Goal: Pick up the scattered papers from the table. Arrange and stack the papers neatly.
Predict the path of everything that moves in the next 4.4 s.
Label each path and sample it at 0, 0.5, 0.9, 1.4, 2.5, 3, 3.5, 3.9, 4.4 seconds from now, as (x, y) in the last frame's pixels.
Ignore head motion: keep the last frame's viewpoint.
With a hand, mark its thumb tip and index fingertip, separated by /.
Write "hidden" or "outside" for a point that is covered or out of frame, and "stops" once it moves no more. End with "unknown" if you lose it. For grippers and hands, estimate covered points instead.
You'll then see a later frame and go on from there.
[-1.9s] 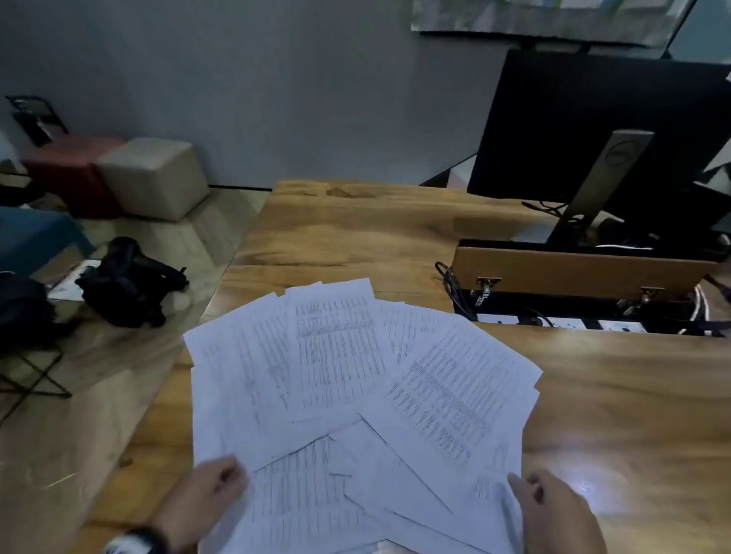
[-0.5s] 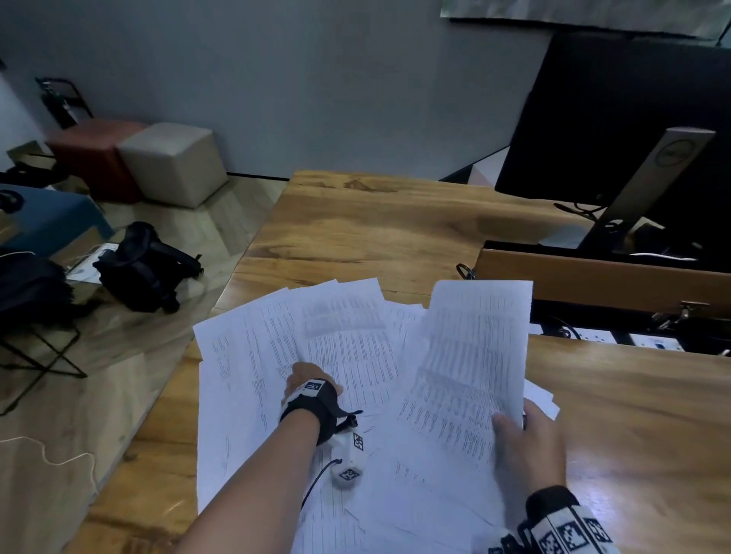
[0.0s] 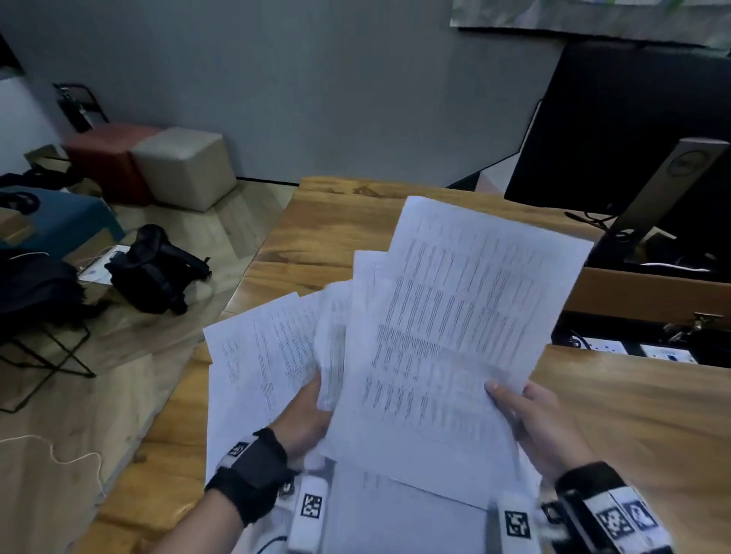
stack of printed white papers: (448, 354) (406, 399) (424, 398) (430, 387) (450, 407) (416, 420) (430, 428) (433, 429) (431, 414)
left hand: (371, 402)/(362, 367) (341, 405)/(350, 402) (324, 396)/(275, 390) (280, 413)/(274, 408) (290, 341)/(284, 288) (361, 432)/(358, 386) (305, 417)/(280, 407) (289, 417)/(260, 402) (270, 359)/(278, 352)
right hand: (491, 387)/(477, 379) (446, 413)/(437, 401) (462, 411)/(457, 393) (467, 407)/(460, 387) (473, 423)/(466, 406) (476, 420)/(465, 429) (481, 465)/(473, 453) (478, 458)/(473, 445) (478, 442)/(469, 427)

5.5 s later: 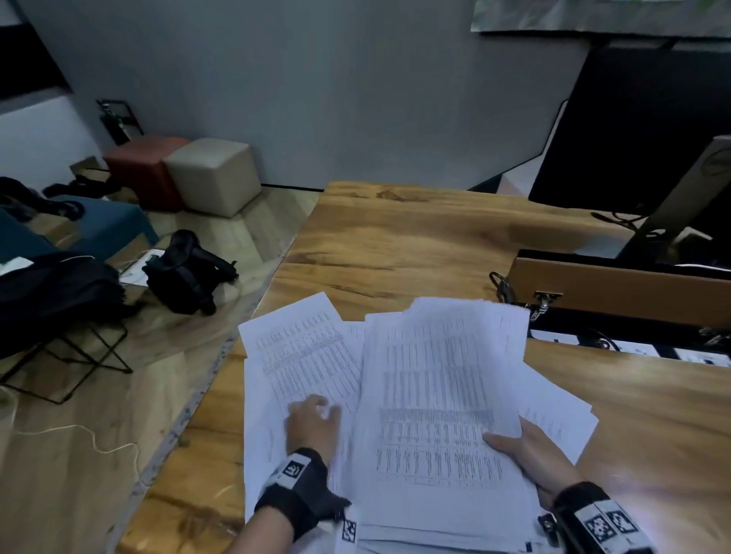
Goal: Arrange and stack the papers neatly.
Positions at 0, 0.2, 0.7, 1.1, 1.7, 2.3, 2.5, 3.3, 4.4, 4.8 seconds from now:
stack of printed white papers: (440, 417) (451, 412) (481, 411) (480, 406) (473, 413) (475, 413) (418, 385) (372, 400) (336, 412) (375, 425)
left hand: (340, 408)/(336, 408) (315, 405)/(253, 400) (287, 422)/(291, 406) (337, 466)/(276, 446) (278, 431)/(290, 432) (288, 343)/(299, 330) (343, 379)/(352, 370) (343, 422)/(343, 397) (315, 422)/(313, 403) (317, 404)/(320, 400)
right hand: (484, 441)/(476, 424) (501, 437)/(493, 423) (527, 436)/(519, 422) (526, 432)/(518, 417) (522, 439)/(514, 427) (508, 433)/(500, 420) (481, 428)/(476, 408) (517, 461)/(581, 478) (580, 361)/(589, 378) (441, 417)/(423, 406)

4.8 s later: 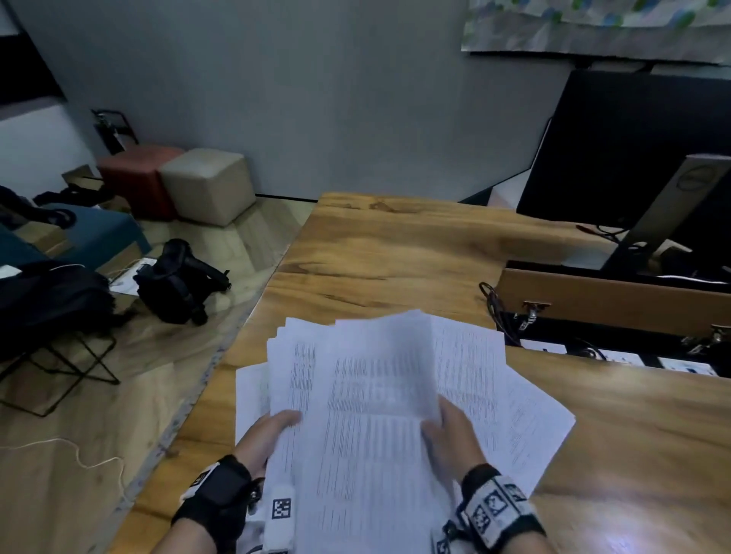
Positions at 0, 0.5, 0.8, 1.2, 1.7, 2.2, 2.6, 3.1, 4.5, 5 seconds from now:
stack of printed white papers: (365, 434) (356, 444) (353, 442) (354, 442) (355, 445) (352, 443) (339, 441) (370, 438) (361, 427) (385, 422)
left hand: (307, 413)/(311, 410) (314, 437)/(313, 417) (305, 445)/(304, 425) (304, 446)/(304, 426) (305, 446)/(305, 427) (302, 444)/(304, 424) (307, 446)/(305, 429) (315, 405)/(323, 413) (308, 450)/(309, 423) (315, 444)/(314, 419)
right hand: (430, 426)/(413, 415) (470, 443)/(535, 453) (470, 456)/(514, 464) (484, 460)/(493, 468) (492, 457)/(487, 456) (525, 407)/(515, 412) (547, 374)/(536, 365) (421, 484)/(404, 468) (534, 381)/(522, 374) (437, 427)/(441, 413)

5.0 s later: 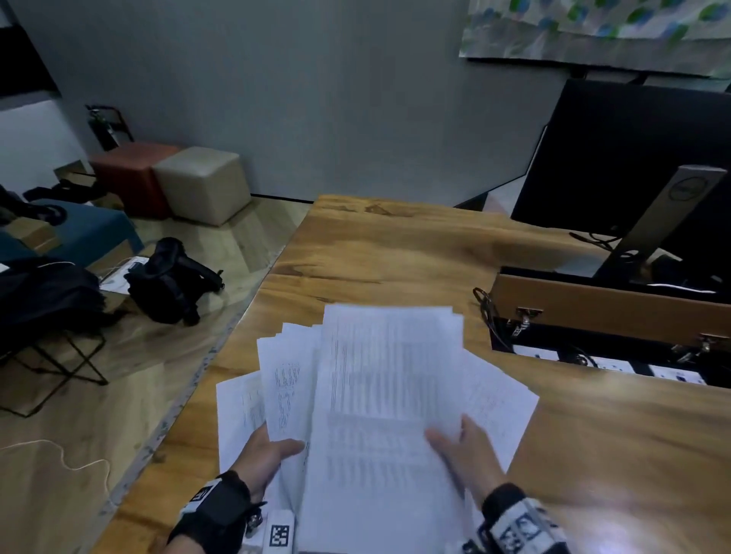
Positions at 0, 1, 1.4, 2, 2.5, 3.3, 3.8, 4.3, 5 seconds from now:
stack of printed white papers: (377, 428) (355, 442) (356, 443) (392, 431) (386, 440) (470, 423) (510, 428) (492, 435) (451, 450)
left hand: (305, 450)/(305, 424) (309, 454)/(306, 430) (305, 456)/(305, 431) (332, 442)/(333, 416) (350, 431)/(341, 413) (314, 418)/(285, 422) (268, 460)/(254, 452) (262, 389)/(259, 380) (401, 413)/(383, 382)
right hand: (429, 434)/(433, 420) (458, 454)/(459, 449) (516, 410)/(503, 408) (449, 438)/(449, 430) (435, 462)/(429, 444) (501, 458)/(497, 426) (540, 461)/(535, 427) (518, 464)/(515, 437) (524, 433)/(480, 444)

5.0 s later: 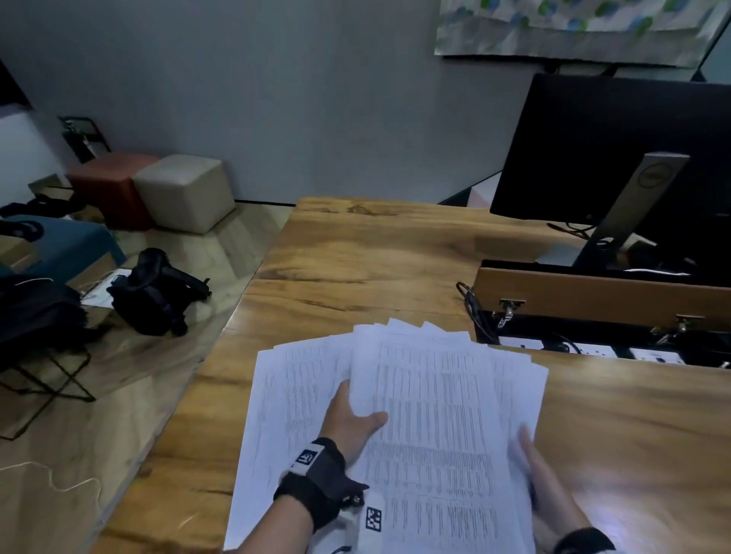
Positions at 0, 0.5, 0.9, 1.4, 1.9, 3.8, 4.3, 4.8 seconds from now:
stack of printed white papers: (436, 443) (481, 436) (481, 432) (473, 433) (459, 433) (453, 441) (447, 449) (441, 457)
left hand: (387, 410)/(368, 381) (363, 438)/(314, 408) (360, 440)/(322, 413) (327, 440)/(300, 438) (319, 440)/(280, 437) (340, 352)/(340, 321) (396, 339)/(401, 312) (377, 453)/(377, 427)
right hand: (505, 421)/(464, 436) (517, 472)/(516, 436) (525, 470)/(514, 436) (514, 465)/(500, 434) (500, 462)/(488, 433) (469, 465)/(464, 441) unknown

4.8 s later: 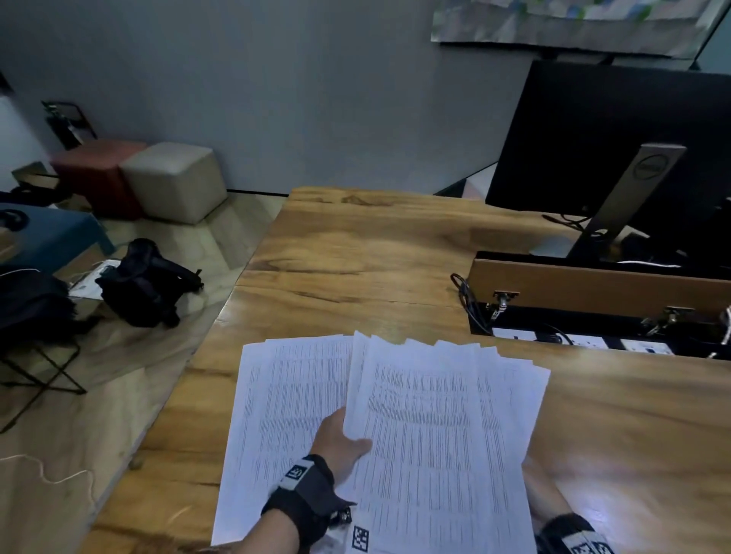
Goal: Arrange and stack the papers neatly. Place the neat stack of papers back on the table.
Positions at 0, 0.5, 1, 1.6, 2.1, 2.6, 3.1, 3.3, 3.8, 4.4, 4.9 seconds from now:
stack of printed white papers: (434, 448) (433, 451) (448, 452) (462, 444) (402, 446) (395, 439) (393, 348) (397, 338) (396, 357) (399, 370) (393, 378)
left hand: (371, 444)/(370, 419) (380, 464)/(345, 406) (305, 438)/(239, 418) (242, 378)/(245, 374) (339, 444)/(350, 420) (335, 428)/(306, 402) (337, 361)/(332, 332) (341, 371)/(332, 346) (337, 387)/(328, 359) (337, 375)/(326, 341) (336, 384)/(324, 346)
right hand: (592, 522)/(573, 519) (506, 421)/(467, 434) (490, 485)/(483, 445) (511, 481)/(503, 438) (459, 435)/(446, 440) (430, 462)/(430, 440) (444, 379)/(440, 362) (448, 379)/(452, 354) (449, 401)/(458, 381) (459, 390)/(466, 360) (450, 395)/(457, 362)

